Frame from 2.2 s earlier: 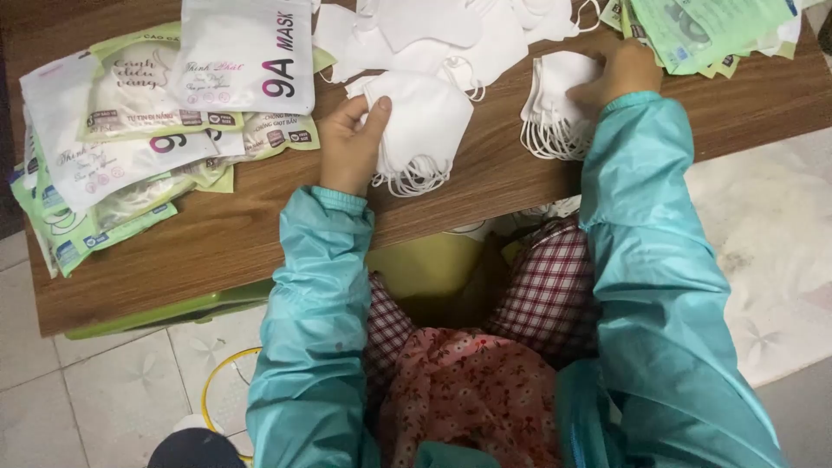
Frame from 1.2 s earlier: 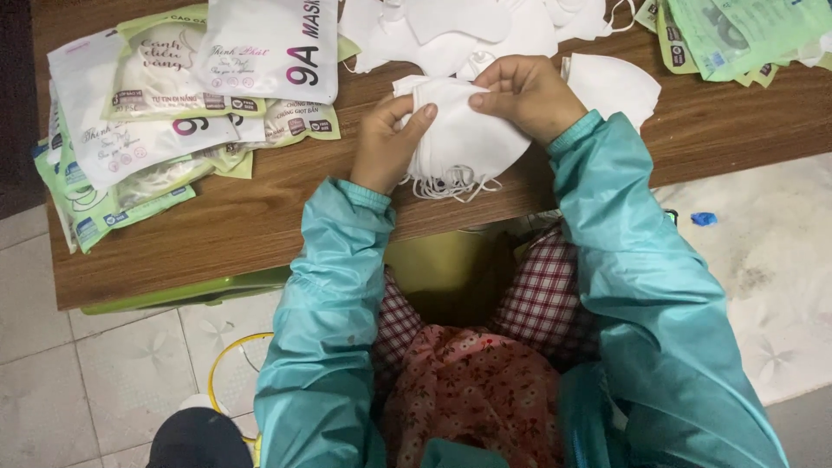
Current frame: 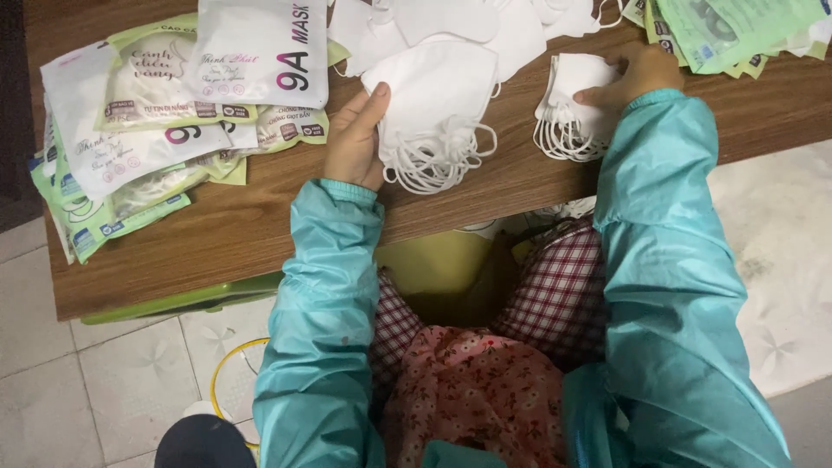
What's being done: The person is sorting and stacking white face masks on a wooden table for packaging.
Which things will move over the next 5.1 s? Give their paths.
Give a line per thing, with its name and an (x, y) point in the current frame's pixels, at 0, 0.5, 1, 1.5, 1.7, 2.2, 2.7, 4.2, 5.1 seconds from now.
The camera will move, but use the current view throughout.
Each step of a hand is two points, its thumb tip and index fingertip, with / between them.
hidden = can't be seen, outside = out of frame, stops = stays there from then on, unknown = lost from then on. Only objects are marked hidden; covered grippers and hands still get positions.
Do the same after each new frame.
stack of white face masks: (432, 114) (436, 116) (431, 118) (432, 133) (434, 134) (437, 130) (429, 119) (427, 132) (442, 137)
white face mask: (582, 88) (583, 87) (559, 82) (478, 126) (470, 132) (452, 132) (435, 116) hidden hidden
white face mask: hidden hidden hidden (603, 87) (603, 87) (603, 87) (582, 91) (482, 125) (459, 133)
left hand: (380, 93)/(391, 84) (426, 114)/(425, 88) (414, 106)/(409, 91) (425, 115)/(427, 103) (430, 117)/(430, 106) (419, 112)/(412, 98) (408, 103)/(402, 93) (415, 108)/(416, 98) (426, 113)/(428, 105)
right hand: (585, 102)/(616, 61) (584, 105)/(610, 58) (584, 54)/(585, 38) (487, 101)/(483, 91) (476, 108)/(470, 98) (481, 116)/(476, 101) (588, 107)/(603, 51) (496, 88)/(495, 81) (473, 98)/(470, 89)

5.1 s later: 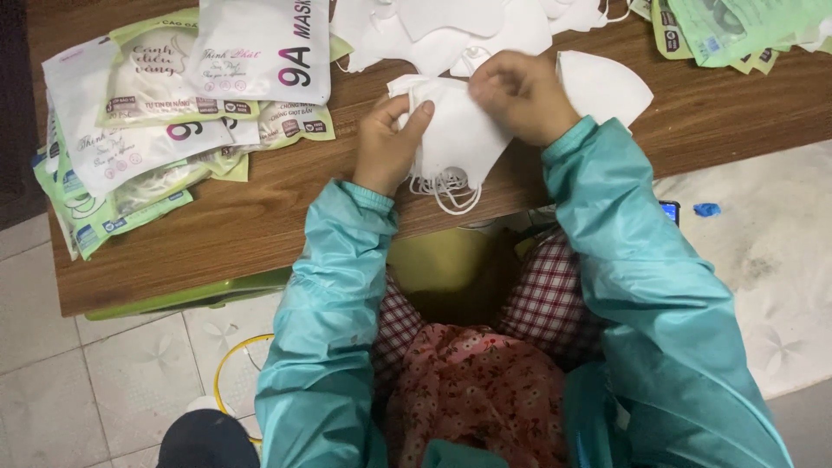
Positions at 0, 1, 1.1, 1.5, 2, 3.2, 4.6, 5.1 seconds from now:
stack of white face masks: (445, 134) (451, 133) (449, 131) (444, 140) (450, 140) (467, 125) (439, 116) (406, 107)
white face mask: (605, 86) (584, 77) (572, 76) (483, 132) (470, 134) (484, 116) hidden hidden
white face mask: hidden hidden hidden (604, 85) (604, 85) (586, 87) (446, 106) hidden
left hand: (428, 109)/(430, 101) (422, 109)/(423, 101) (425, 106)/(425, 98) (432, 110)/(434, 100) (433, 110)/(437, 104) (443, 93)/(438, 91) (426, 119)/(373, 42) (385, 111)/(383, 84)
right hand: (476, 93)/(473, 85) (607, 50)/(611, 39) (595, 44)/(605, 36) (491, 104)/(492, 95) (475, 106)/(476, 95) (609, 61)/(612, 49) (445, 101)/(443, 71) (470, 129)/(472, 78)

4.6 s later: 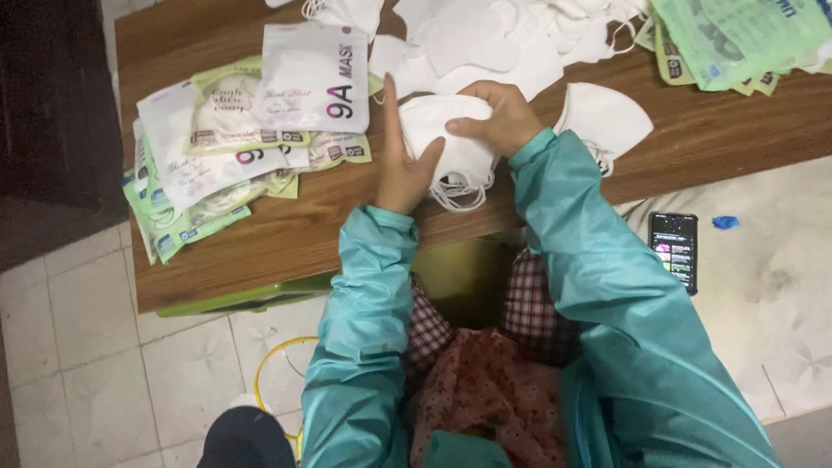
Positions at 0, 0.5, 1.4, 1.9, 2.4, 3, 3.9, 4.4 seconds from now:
stack of white face masks: (449, 143) (419, 135) (438, 144) (445, 147) (453, 146) (459, 156) (450, 150) (444, 155)
small bunch of white face masks: hidden (476, 143) (518, 157) (574, 108) (597, 100) (558, 106) stops
white face mask: hidden hidden hidden hidden hidden (578, 94) (549, 85) (483, 140)
left hand: (436, 146)/(389, 80) (401, 139)/(399, 116) (418, 149)/(422, 127) (425, 147)/(432, 130) (438, 144)/(442, 128) (431, 141)/(434, 136) (423, 132)/(428, 132) (431, 134)/(438, 131)
right hand: (455, 129)/(454, 103) (481, 154)/(484, 108) (522, 156)/(509, 127) (573, 94)/(573, 84) (586, 63)/(581, 62) (476, 130)/(472, 125) (575, 60)/(581, 51) (496, 113)/(500, 107)

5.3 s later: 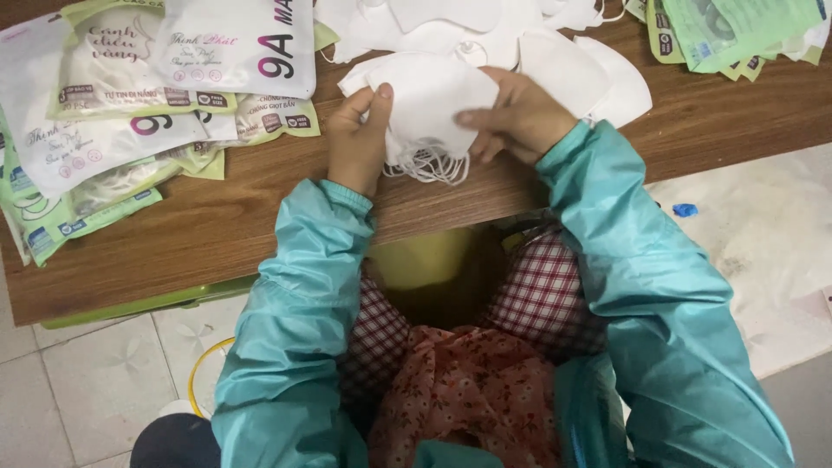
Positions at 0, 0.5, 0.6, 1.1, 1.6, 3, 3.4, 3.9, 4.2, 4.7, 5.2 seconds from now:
stack of white face masks: (422, 114) (427, 121) (428, 122) (428, 123) (434, 132) (439, 129) (440, 128) (429, 133) (442, 136) stops
white face mask: (563, 69) (548, 72) (549, 73) (552, 67) (468, 119) (452, 120) (452, 119) hidden hidden hidden hidden
white face mask: hidden hidden hidden hidden (576, 66) (544, 73) (553, 68) (479, 120) (469, 126) (460, 128) (459, 127)
left hand: (386, 94)/(393, 93) (394, 98)/(401, 100) (394, 98)/(403, 101) (399, 100)/(400, 97) (414, 109)/(416, 105) (409, 110)/(411, 104) (411, 108)/(413, 104) (416, 112)/(420, 113) (415, 111)/(421, 111) (417, 112)/(418, 112) (417, 111)/(420, 121)
right hand: (465, 116)/(449, 79) (557, 98)/(582, 31) (556, 91)/(582, 31) (595, 32)/(592, 24) (488, 89)/(487, 84) (575, 79)/(580, 58) (590, 56)/(590, 50) (501, 103)/(501, 77) (485, 111)/(484, 85) (522, 60)/(530, 51) (558, 86)/(579, 36)

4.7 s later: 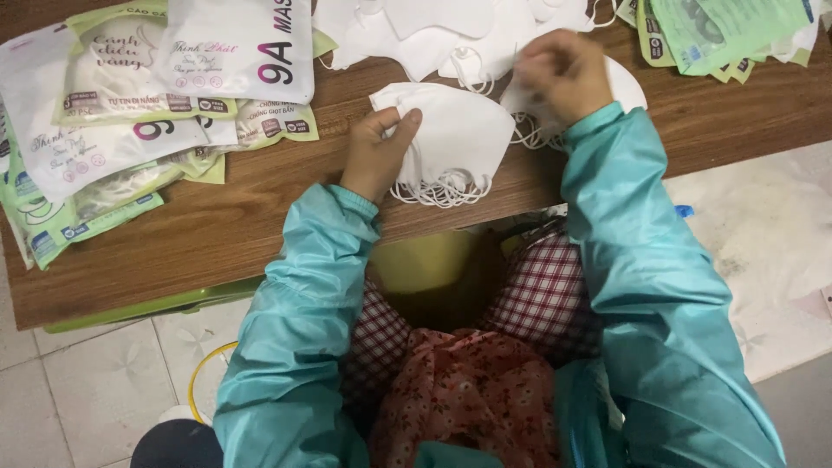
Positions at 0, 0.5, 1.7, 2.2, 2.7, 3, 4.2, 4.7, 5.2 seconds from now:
white face mask: (526, 91) (541, 80) (462, 136) (460, 133) (458, 135) (454, 137) hidden hidden hidden
white face mask: hidden hidden (557, 66) (541, 82) (540, 82) (541, 66) (466, 138) stops
white face mask: hidden hidden hidden hidden hidden hidden (529, 91) (536, 85) (555, 74)
right hand: (518, 65)/(525, 57) (553, 91)/(573, 42) (477, 115)/(476, 107) (561, 89)/(585, 57) (563, 92)/(571, 76) (577, 59)/(581, 46) (529, 64)/(533, 60) (560, 93)/(568, 70) (583, 42)/(592, 25)

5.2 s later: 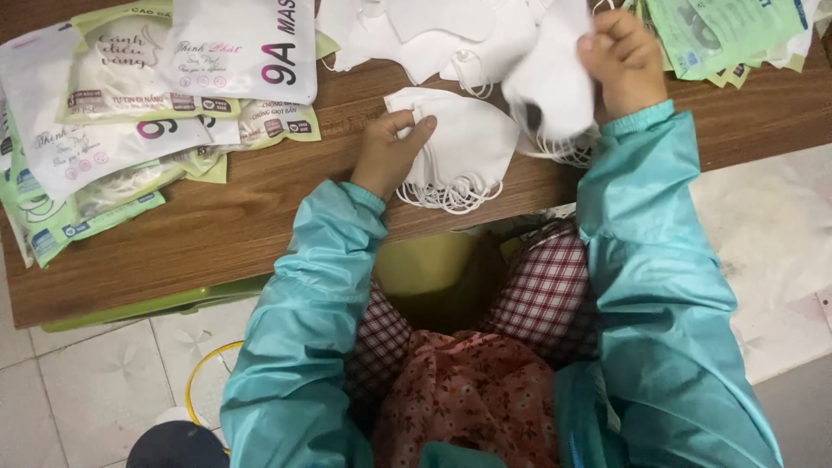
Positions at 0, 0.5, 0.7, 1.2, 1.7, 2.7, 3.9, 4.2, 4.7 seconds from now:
stack of white face masks: (455, 146) (457, 150) (460, 150) (456, 146) (445, 141) (440, 142) (425, 119) (426, 120) (428, 131)
white face mask: (556, 75) (481, 141) (478, 144) (469, 138) (456, 128) hidden hidden hidden hidden
white face mask: hidden (605, 91) (605, 91) (583, 94) (579, 95) (467, 129) (436, 107) (439, 108) hidden
white face mask: hidden hidden hidden hidden hidden (600, 97) (574, 97) (565, 98) (494, 123)
left hand: (430, 125)/(427, 125) (433, 127)/(436, 133) (441, 130)/(440, 133) (431, 123)/(429, 126) (421, 114)/(415, 113) (432, 117)/(431, 99) (411, 126)/(421, 94) (413, 131)/(421, 97) (441, 119)/(441, 113)
right hand: (585, 44)/(594, 27) (485, 113)/(485, 105) (480, 115)/(479, 105) (594, 93)/(615, 61) (604, 94)/(615, 73) (471, 100)/(478, 92) (583, 108)/(598, 65) (581, 103)/(586, 88) (498, 124)/(496, 94)

